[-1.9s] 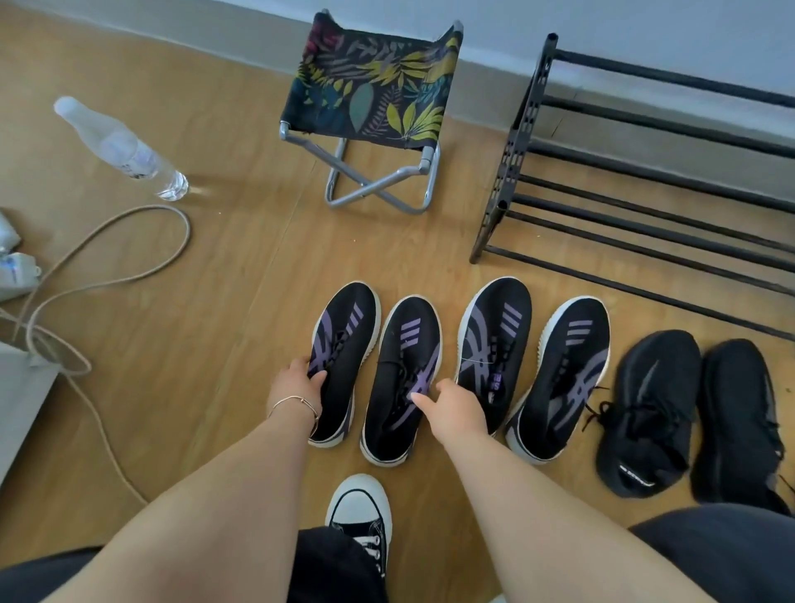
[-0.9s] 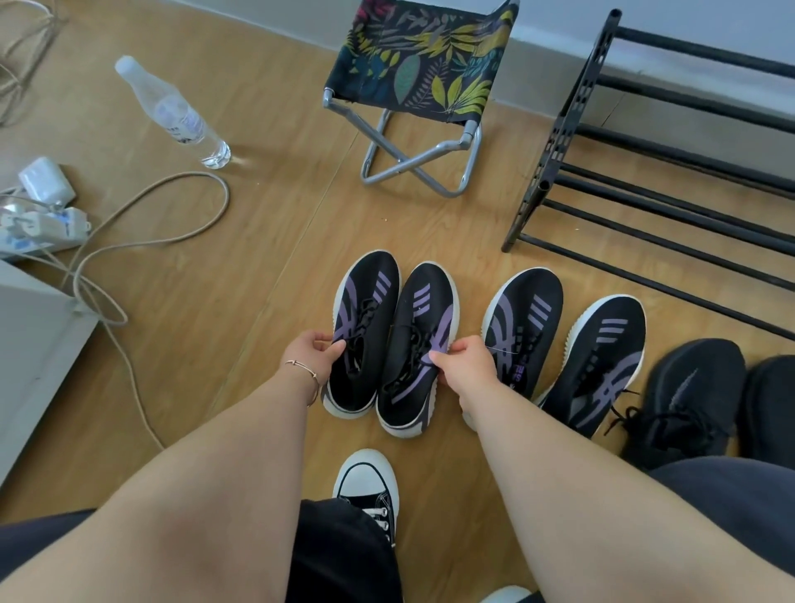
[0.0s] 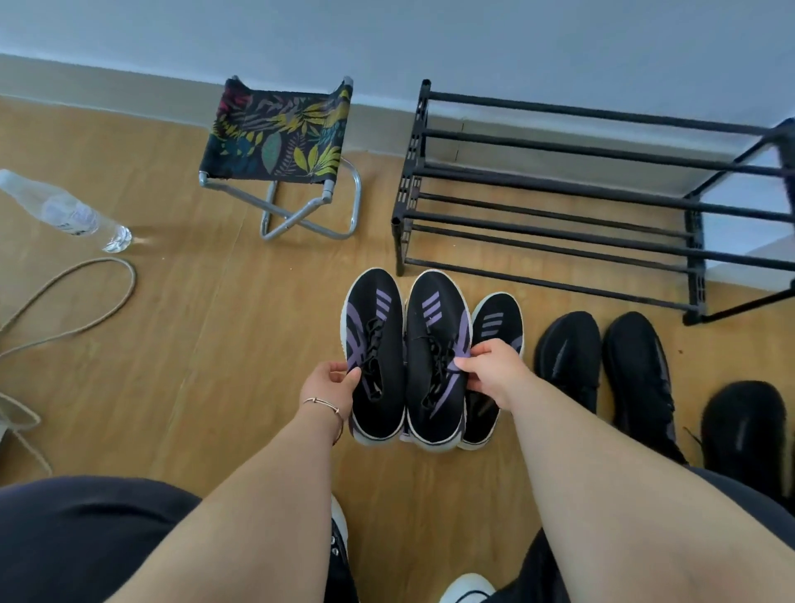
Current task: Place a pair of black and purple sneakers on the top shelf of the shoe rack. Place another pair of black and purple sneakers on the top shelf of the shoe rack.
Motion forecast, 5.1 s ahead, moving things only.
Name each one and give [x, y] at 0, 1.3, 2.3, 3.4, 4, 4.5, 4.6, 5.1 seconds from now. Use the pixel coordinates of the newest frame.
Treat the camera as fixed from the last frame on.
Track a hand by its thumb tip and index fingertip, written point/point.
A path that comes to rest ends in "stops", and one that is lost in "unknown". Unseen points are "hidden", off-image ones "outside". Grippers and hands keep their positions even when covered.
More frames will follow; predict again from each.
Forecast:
black and purple sneaker: [374, 356] [447, 292] [453, 277] [453, 213] [452, 209] stops
black and purple sneaker: [437, 358] [509, 305] [510, 291] [507, 223] [507, 219] stops
left hand: [356, 368]/[349, 369] [432, 306]/[415, 306] [428, 325]/[420, 315] [438, 263]/[420, 251] [438, 252]/[417, 243] [441, 275]/[428, 254] [443, 286]/[432, 259] [435, 329]/[428, 289]
right hand: [452, 366]/[457, 358] [511, 336]/[526, 313] [509, 345]/[516, 337] [509, 273]/[516, 262] [510, 266]/[516, 256] [499, 287]/[516, 264] [498, 297]/[515, 268] [504, 343]/[512, 307]

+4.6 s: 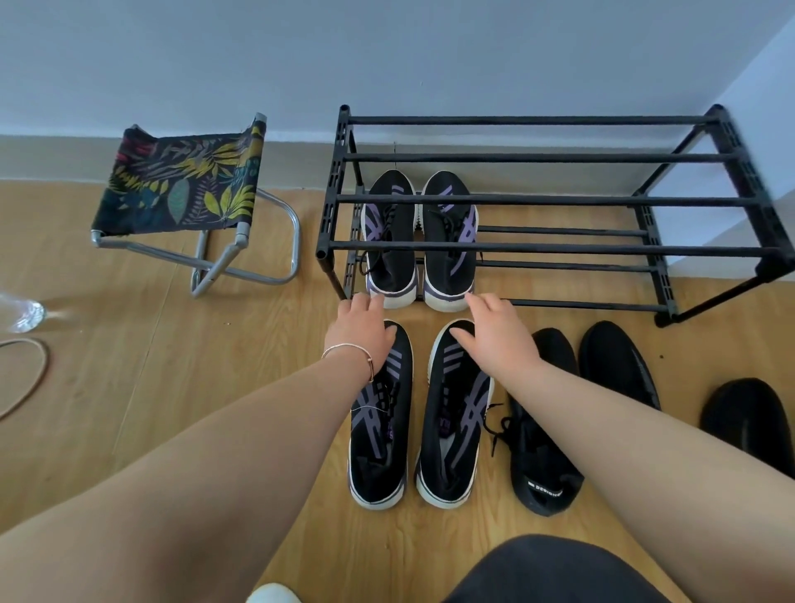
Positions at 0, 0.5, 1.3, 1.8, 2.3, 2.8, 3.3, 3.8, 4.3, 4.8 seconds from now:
black sneaker with gray-purple stripes: [380, 416] [380, 416] [379, 409] [389, 408] [386, 391] [385, 372] [369, 297] [382, 188] [380, 181] [383, 177]
black sneaker with gray-purple stripes: [453, 414] [453, 414] [455, 408] [453, 410] [463, 385] [474, 370] [467, 286] [470, 184] [457, 176] [459, 175]
left hand: [391, 323]/[376, 294] [389, 372]/[376, 328] [366, 425]/[346, 407] [371, 434]/[363, 424] [362, 428]/[357, 415] [355, 411]/[354, 401] [340, 342]/[338, 331] [356, 213]/[355, 209] [354, 185]/[354, 187] [352, 180]/[354, 181]
right hand: [454, 327]/[468, 292] [467, 378]/[471, 336] [465, 438]/[487, 418] [463, 448]/[473, 430] [481, 432]/[488, 402] [499, 422]/[495, 397] [491, 334]/[491, 310] [496, 205]/[500, 194] [477, 189]/[483, 188] [481, 183]/[478, 189]

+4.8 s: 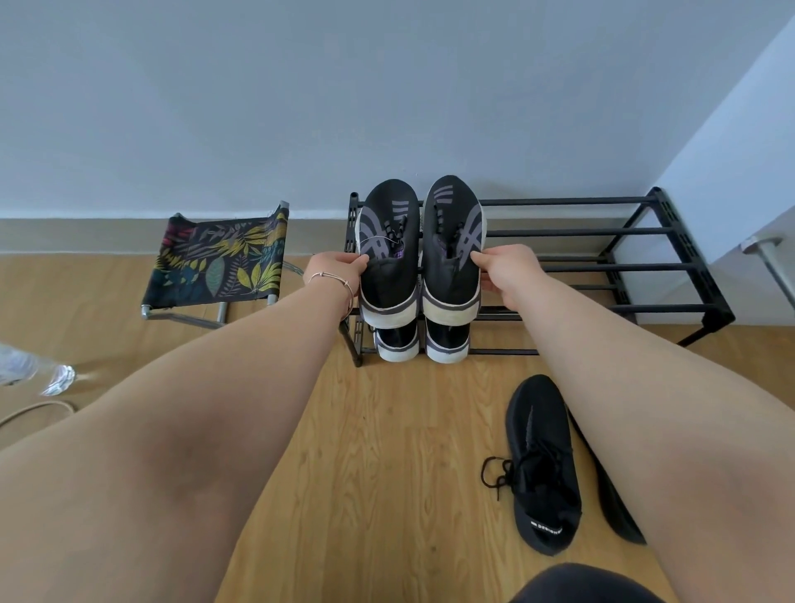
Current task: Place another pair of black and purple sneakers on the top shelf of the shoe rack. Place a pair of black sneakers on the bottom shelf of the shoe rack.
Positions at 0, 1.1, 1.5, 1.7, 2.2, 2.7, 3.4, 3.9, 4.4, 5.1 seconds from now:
black sneaker: [543, 464] [543, 464] [543, 464] [543, 464] [543, 464] [545, 456] [562, 453] [564, 446] [544, 364] [542, 341]
black sneaker: [619, 504] [619, 504] [619, 504] [619, 504] [619, 504] [703, 457] [665, 452] [669, 449] [641, 376] [622, 348]
left hand: [365, 257]/[366, 258] [467, 252]/[444, 209] [555, 280]/[527, 241] [580, 318]/[553, 271] [597, 407]/[579, 365] [532, 466]/[502, 451] [546, 475]/[528, 462] [552, 473]/[529, 447] [529, 380]/[514, 364] [528, 356]/[513, 346]
right hand: [471, 257]/[469, 260] [548, 261]/[579, 214] [622, 305]/[651, 257] [650, 342]/[678, 296] [661, 425]/[675, 388] [658, 468]/[650, 452] [629, 484]/[632, 478] [640, 484]/[638, 476] [618, 399]/[613, 395] [612, 385]/[603, 375]

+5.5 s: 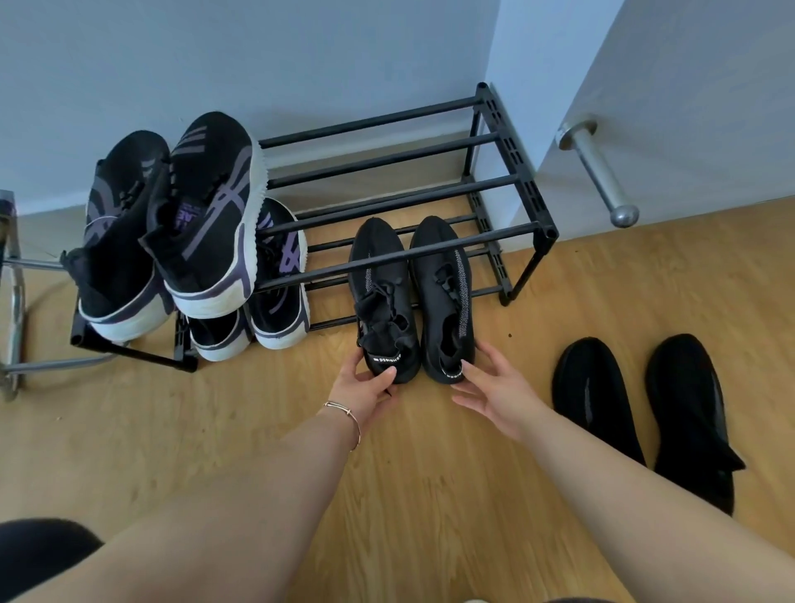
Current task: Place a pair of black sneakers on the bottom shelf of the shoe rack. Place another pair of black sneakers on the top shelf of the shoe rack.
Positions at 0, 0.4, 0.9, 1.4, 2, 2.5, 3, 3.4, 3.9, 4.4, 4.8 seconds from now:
black sneaker: [384, 300] [382, 289] [375, 251] [374, 252] [377, 260] stops
black sneaker: [442, 298] [440, 283] [431, 244] [430, 243] [440, 254] stops
black sneaker: [596, 400] [596, 400] [596, 400] [596, 400] [596, 400] [596, 400] [596, 400] [596, 400] [652, 452] [664, 449] [675, 459]
black sneaker: [692, 420] [692, 420] [692, 420] [692, 420] [692, 420] [692, 420] [692, 420] [692, 420] [686, 429] [688, 434] [703, 448]
left hand: [393, 374]/[369, 350] [392, 353]/[365, 335] [384, 306]/[359, 291] [378, 316]/[357, 298] [386, 332]/[359, 308] [469, 378]/[449, 319] [558, 449]/[540, 397] [569, 422]/[536, 369] [595, 466]/[552, 442] [594, 463]/[592, 458] [589, 457]/[581, 446]
right hand: [458, 367]/[471, 341] [464, 343]/[476, 315] [457, 294]/[467, 277] [458, 300]/[464, 277] [460, 317]/[470, 294] [562, 406]/[575, 366] [733, 563]/[775, 525] [762, 495]/[774, 501] [725, 481]/[743, 465] [707, 495]/[703, 499] [722, 520]/[729, 519]

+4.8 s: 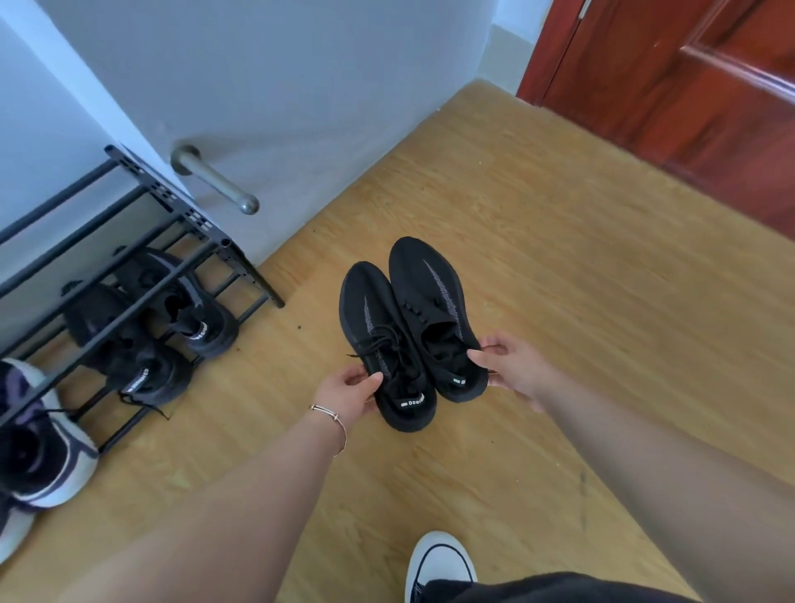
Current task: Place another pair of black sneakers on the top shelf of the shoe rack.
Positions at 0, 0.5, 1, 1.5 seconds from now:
black sneaker: [386, 346] [322, 353] [110, 342] [11, 309]
black sneaker: [437, 318] [402, 330] [214, 283] [87, 244]
left hand: [379, 378]/[377, 374] [302, 409]/[308, 395] [74, 410]/[91, 393] outside/[2, 343]
right hand: [469, 355]/[473, 352] [440, 394]/[440, 379] [245, 336]/[253, 323] [104, 249]/[106, 259]

